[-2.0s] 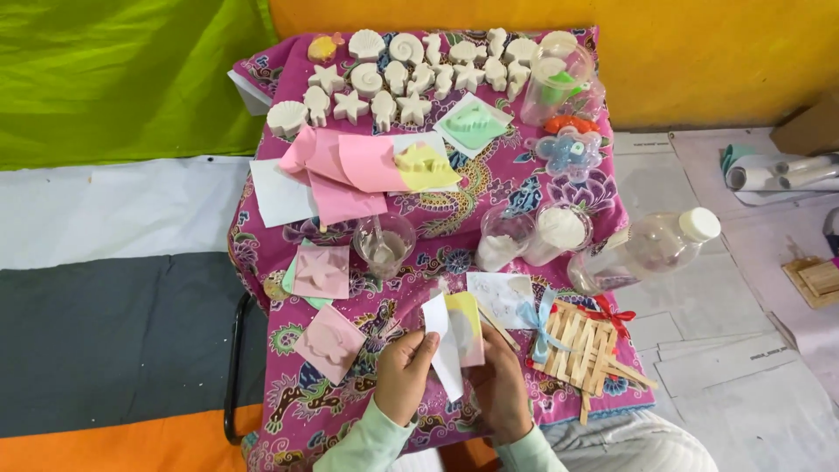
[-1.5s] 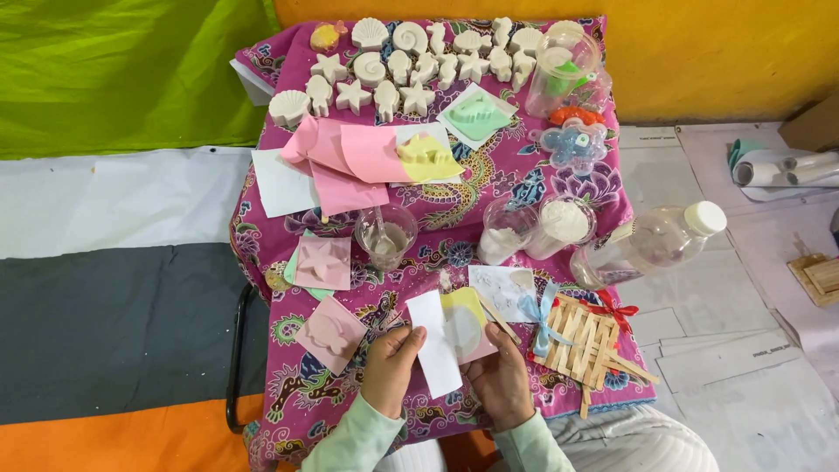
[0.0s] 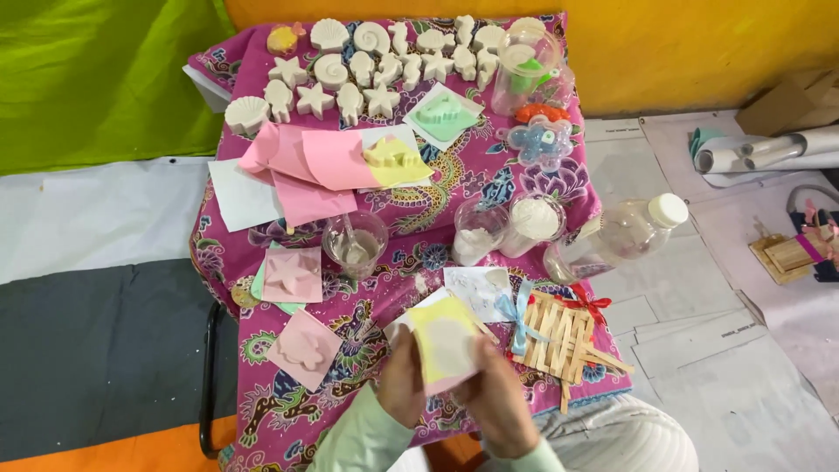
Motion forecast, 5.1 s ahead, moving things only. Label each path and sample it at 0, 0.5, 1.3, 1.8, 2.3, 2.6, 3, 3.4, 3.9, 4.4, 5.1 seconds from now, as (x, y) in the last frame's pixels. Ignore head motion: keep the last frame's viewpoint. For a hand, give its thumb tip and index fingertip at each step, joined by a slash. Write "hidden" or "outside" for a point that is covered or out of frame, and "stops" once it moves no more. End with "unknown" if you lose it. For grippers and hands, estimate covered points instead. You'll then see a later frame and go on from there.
yellow and pink mold filled with plaster: (446, 344) (414, 320) (418, 321) (418, 319) (416, 321) (417, 317) (428, 333) (431, 343) (428, 341) (420, 319) (413, 318)
wooden stick: hidden hidden (447, 302) (427, 305) (467, 305) (509, 298) (484, 307) (469, 298) (459, 294) (473, 298) (470, 303)
left hand: (412, 330)/(439, 314) (397, 299)/(430, 288) (400, 301)/(424, 293) (399, 301)/(419, 294) (395, 300)/(421, 297) (396, 298)/(421, 294) (411, 312)/(434, 315) (419, 319)/(443, 322) (417, 317)/(439, 320) (404, 300)/(426, 296) (401, 299)/(430, 293)
right hand: (490, 342)/(464, 335) (482, 325)/(482, 318) (458, 327)/(455, 312) (446, 325)/(444, 310) (474, 321)/(471, 314) (517, 317)/(515, 309) (487, 333)/(484, 315) (472, 329)/(477, 317) (462, 341)/(462, 328) (482, 335)/(493, 320) (563, 320)/(554, 293)

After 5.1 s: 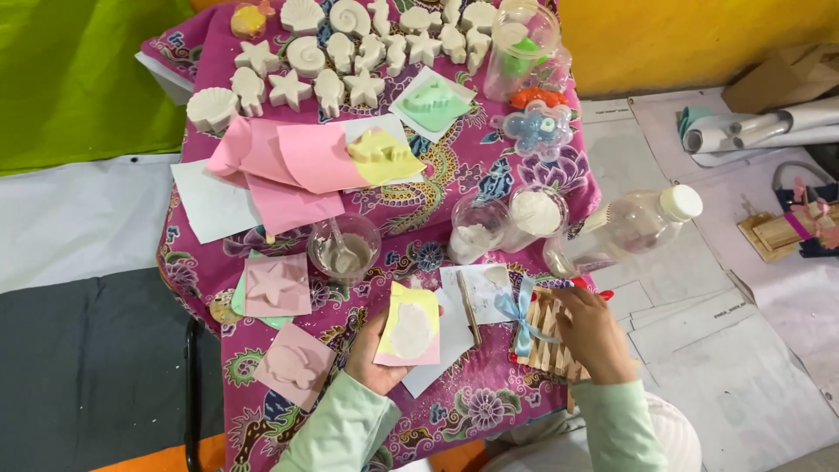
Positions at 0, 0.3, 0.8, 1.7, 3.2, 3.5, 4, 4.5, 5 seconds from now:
popsicle-stick fan with blue bow: (549, 333) (549, 333) (573, 316) (555, 339) (596, 339) (554, 319) stops
popsicle-stick fan with red bow: (577, 294) (577, 294) (588, 304) (584, 325) (583, 317) stops
right hand: (564, 318)/(554, 290) (561, 388)/(587, 367) (602, 364)/(602, 349) (553, 389)/(565, 380) (633, 329)/(626, 318) (585, 313)/(594, 302) (552, 389)/(566, 381) (584, 370)/(590, 360) (590, 357)/(580, 339)

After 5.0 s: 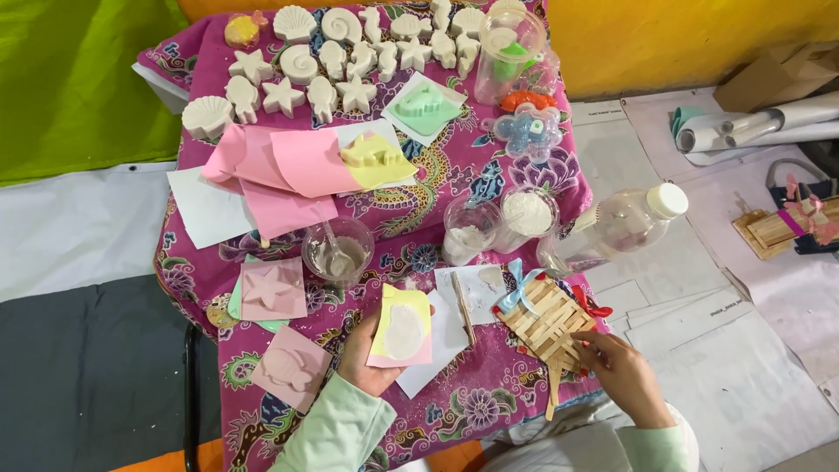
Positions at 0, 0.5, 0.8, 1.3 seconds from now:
right hand: (584, 356)/(575, 339) (594, 360)/(577, 341) (604, 360)/(576, 338) (585, 362)/(583, 350)

